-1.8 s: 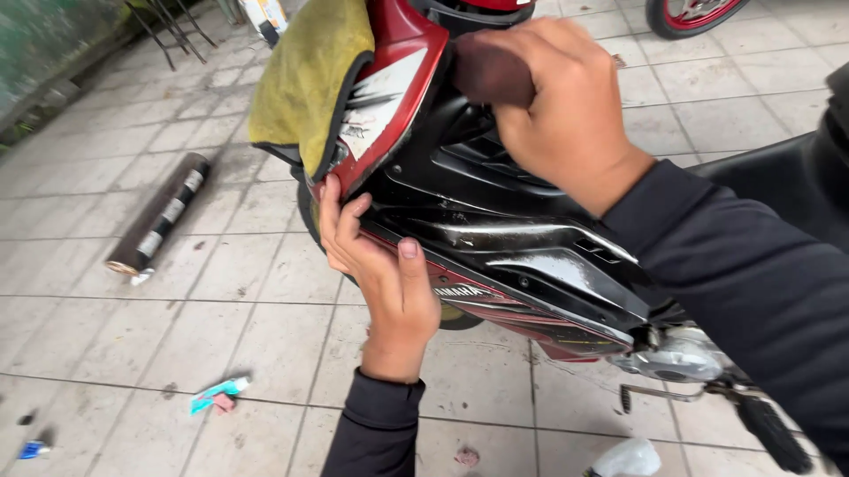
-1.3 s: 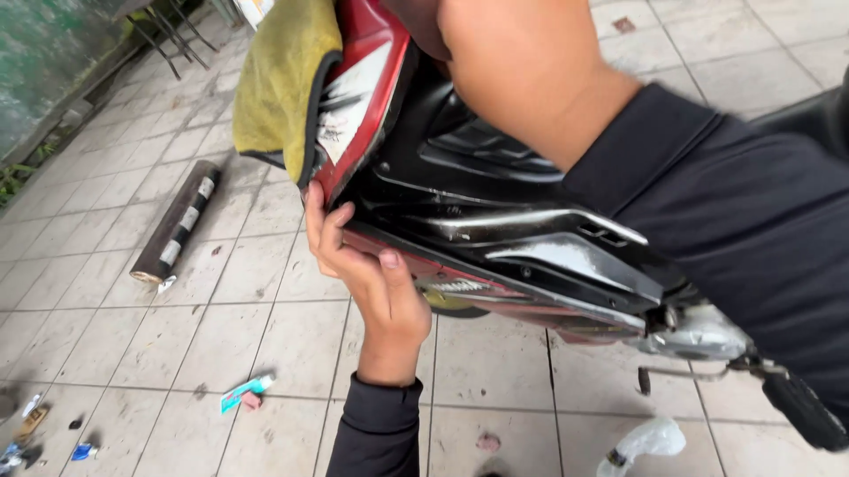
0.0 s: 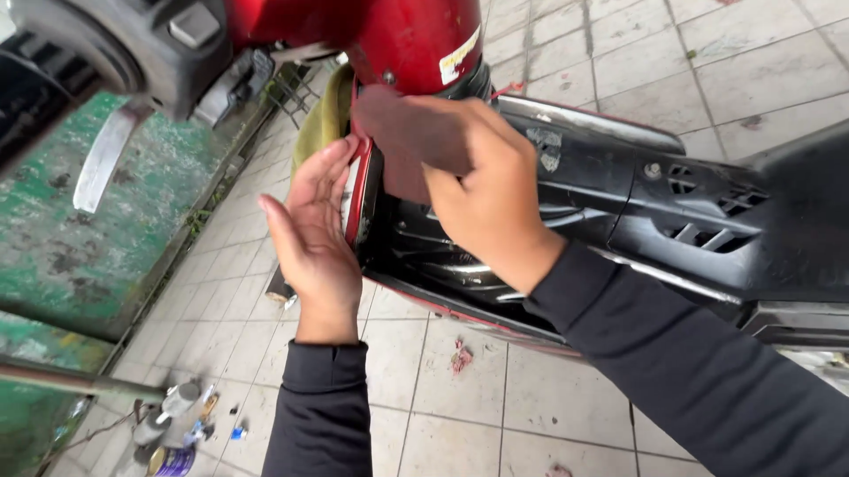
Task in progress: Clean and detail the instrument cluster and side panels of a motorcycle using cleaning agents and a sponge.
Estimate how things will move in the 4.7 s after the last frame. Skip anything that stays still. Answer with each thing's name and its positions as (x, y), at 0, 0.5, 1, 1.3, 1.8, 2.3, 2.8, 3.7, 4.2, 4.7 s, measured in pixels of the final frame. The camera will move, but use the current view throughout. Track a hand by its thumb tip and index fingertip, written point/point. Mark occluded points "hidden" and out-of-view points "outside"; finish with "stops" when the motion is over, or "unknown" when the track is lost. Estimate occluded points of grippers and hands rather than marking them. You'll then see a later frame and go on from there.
dark maroon cleaning cloth: (409, 136) (377, 80) (381, 120) (427, 162) (384, 134) (409, 156) (439, 126) (428, 270) (437, 281) (470, 298)
left hand: (254, 199)/(338, 146) (247, 197)/(333, 140) (254, 198)/(339, 145) (257, 195)/(337, 146) (292, 174)/(346, 147) (288, 168)/(346, 138) (294, 166)/(341, 139) (285, 167)/(337, 146) (257, 168)/(303, 160) (236, 184)/(297, 151)
right hand: (439, 174)/(407, 128) (407, 104)/(413, 81) (396, 137)/(378, 112) (444, 170)/(426, 134) (418, 154)/(415, 139) (434, 152)/(403, 122) (436, 146)/(447, 114) (441, 272)/(455, 254) (435, 296)/(437, 284) (487, 301)/(493, 292)

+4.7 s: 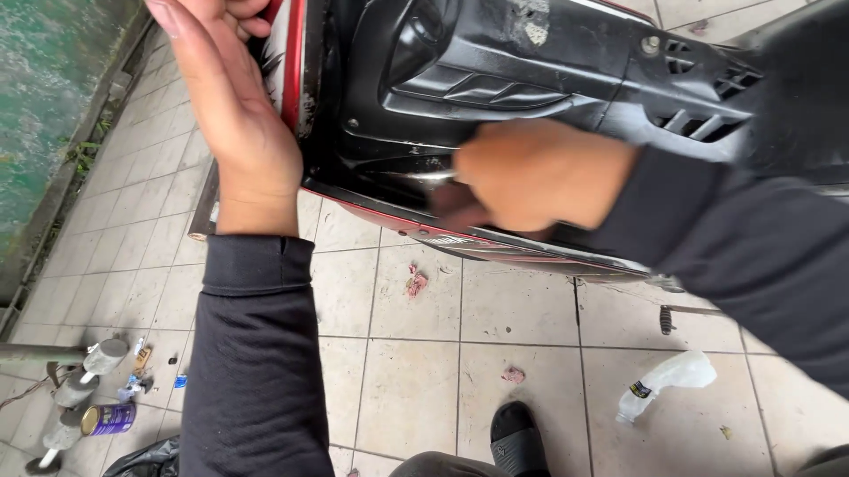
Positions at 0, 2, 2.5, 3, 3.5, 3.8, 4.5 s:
dark maroon cleaning cloth: (458, 205) (464, 235) (454, 238) (509, 257) (654, 292) (670, 304) (670, 129)
left hand: (163, 25)/outside (267, 30)/(296, 23) unknown
right hand: (477, 207)/(482, 198) (514, 260)/(456, 222) (490, 274)/(424, 219) (536, 295)/(494, 229) (664, 323)/(643, 282) (691, 287)/(673, 286) (699, 181)/(648, 129)

